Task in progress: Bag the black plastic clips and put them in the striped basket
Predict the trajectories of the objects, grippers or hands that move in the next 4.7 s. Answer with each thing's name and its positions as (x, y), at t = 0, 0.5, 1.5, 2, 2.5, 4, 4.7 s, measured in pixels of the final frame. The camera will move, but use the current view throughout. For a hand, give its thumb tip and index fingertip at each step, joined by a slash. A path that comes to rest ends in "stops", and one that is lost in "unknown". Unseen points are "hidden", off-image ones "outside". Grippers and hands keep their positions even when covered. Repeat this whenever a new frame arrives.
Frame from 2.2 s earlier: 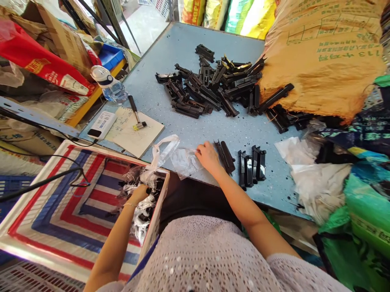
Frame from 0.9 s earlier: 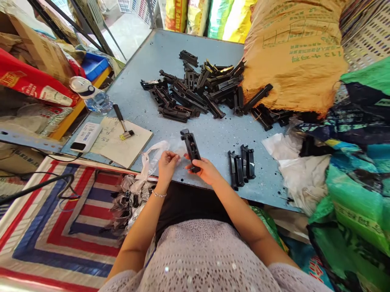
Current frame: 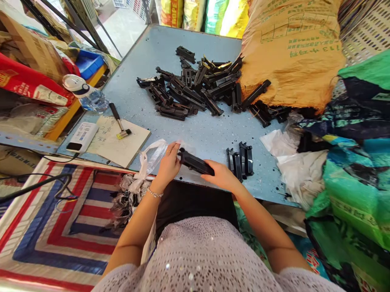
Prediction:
bunch of black plastic clips: (196, 162) (188, 154) hidden hidden hidden hidden hidden
clear plastic bag: (185, 158) (186, 150) hidden hidden hidden hidden hidden
white plastic strip: (150, 157) (150, 157) (187, 183) hidden hidden hidden hidden
stack of thin white plastic bags: (302, 174) (302, 174) (302, 174) (302, 174) (302, 174) (315, 164) (198, 150)
left hand: (176, 160)/(180, 143) (188, 183)/(197, 167) (142, 174)/(133, 168) (167, 167)/(162, 157) (169, 167)/(165, 157) (168, 165)/(166, 158) (168, 139)/(184, 139)
right hand: (203, 174)/(200, 162) (187, 179)/(185, 161) (196, 175)/(198, 172) unknown

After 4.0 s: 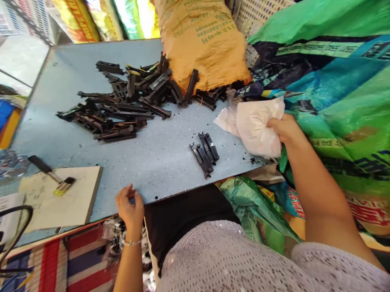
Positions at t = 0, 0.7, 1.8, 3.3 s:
stack of thin white plastic bags: (258, 126) (154, 164) (152, 171) (132, 178)
left hand: (137, 192)/(131, 186) (113, 171)/(139, 158) (143, 167)/(142, 160) (96, 210)/(59, 197)
right hand: (266, 122)/(264, 118) (162, 173)/(151, 174) (169, 165)/(159, 161) (139, 189)/(130, 178)

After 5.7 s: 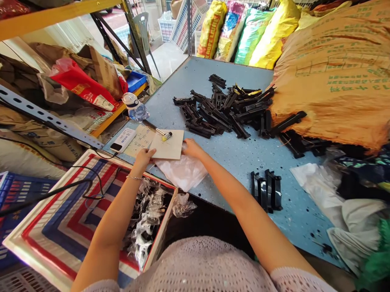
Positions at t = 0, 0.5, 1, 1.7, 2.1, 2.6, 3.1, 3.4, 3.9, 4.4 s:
clear plastic bag: (183, 205) hidden hidden (219, 182) (233, 191) (225, 177) (223, 176) (231, 176) (236, 175) (221, 176)
left hand: (157, 149)/(153, 150) (180, 200)/(176, 197) (174, 186)/(173, 186) (209, 180)/(206, 169) (220, 190)/(221, 178) (222, 165)/(216, 166) (214, 176)/(205, 167) (210, 164)/(212, 162) (224, 173)/(215, 174) (213, 171)/(206, 171)
right hand: (181, 153)/(182, 143) (200, 170)/(196, 165) (212, 193)/(208, 189) (239, 185)/(237, 192) (240, 177)/(238, 169) (243, 181)/(231, 172) (234, 181)/(237, 184) (247, 184)/(246, 184) (228, 178)/(227, 176) (234, 172)/(235, 176)

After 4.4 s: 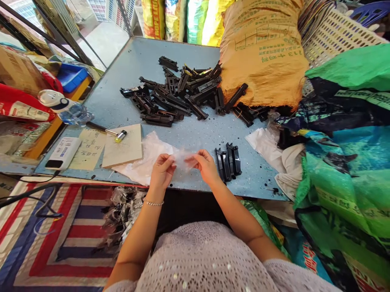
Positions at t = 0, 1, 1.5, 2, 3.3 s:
clear plastic bag: (184, 162) (196, 161) (178, 173) (135, 212) hidden
bunch of black plastic clips: (223, 165) (202, 186) (179, 178) hidden hidden
bunch of black plastic clips: (233, 160) (233, 160) (233, 160) (231, 160) (215, 152)
left hand: (174, 159)/(169, 162) (182, 166)/(184, 149) (176, 207)/(184, 196) (148, 203)/(141, 209) (139, 152)/(141, 151)
right hand: (194, 155)/(197, 158) (212, 185)/(206, 186) (200, 184)/(194, 176) (236, 168)/(236, 167) (222, 158)/(220, 153)

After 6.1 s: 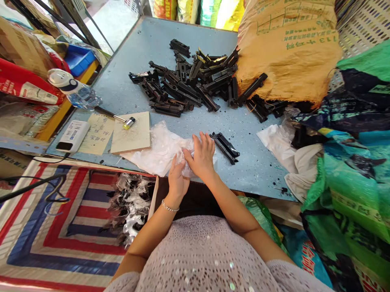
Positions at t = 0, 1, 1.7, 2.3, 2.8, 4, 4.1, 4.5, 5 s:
beige notepad: (131, 132) (131, 132) (131, 132) (132, 124) hidden (137, 130) (138, 131) (127, 126) (127, 128)
loose translucent plastic bags: (192, 156) (200, 179) (143, 134) hidden hidden hidden hidden hidden hidden
left hand: (187, 160)/(182, 150) (180, 172)/(187, 162) (124, 146)/(135, 136) (124, 138)/(131, 128) unknown
right hand: (186, 150)/(192, 136) (195, 166)/(203, 160) (158, 138)/(150, 135) (155, 164)/(145, 156) (155, 166)/(148, 149) (164, 167)/(161, 148) (163, 166)/(161, 148) (151, 163)/(149, 146) (205, 150)/(206, 139)

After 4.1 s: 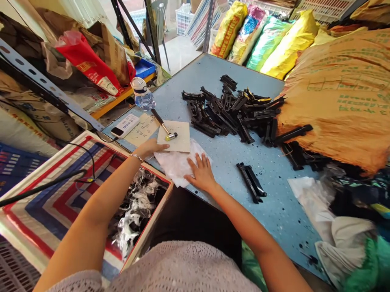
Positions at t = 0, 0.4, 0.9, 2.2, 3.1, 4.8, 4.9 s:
beige notepad: (174, 137) (167, 130) stops
bunch of black plastic clips: (251, 182) (251, 182) (254, 183) (229, 191) (216, 173) hidden hidden
bunch of black plastic clips: hidden hidden hidden (209, 128) (209, 128) (233, 178) (238, 187)
left hand: (170, 147)/(164, 145) (160, 138)/(152, 133) (174, 169)/(177, 166) (214, 172)/(221, 162) (216, 205)/(226, 192) unknown
right hand: (185, 177)/(188, 159) (176, 169)/(179, 153) (231, 177)/(234, 166) (233, 198)/(227, 198) (221, 192)/(216, 186) (227, 149)/(223, 154) (222, 134)/(223, 131)

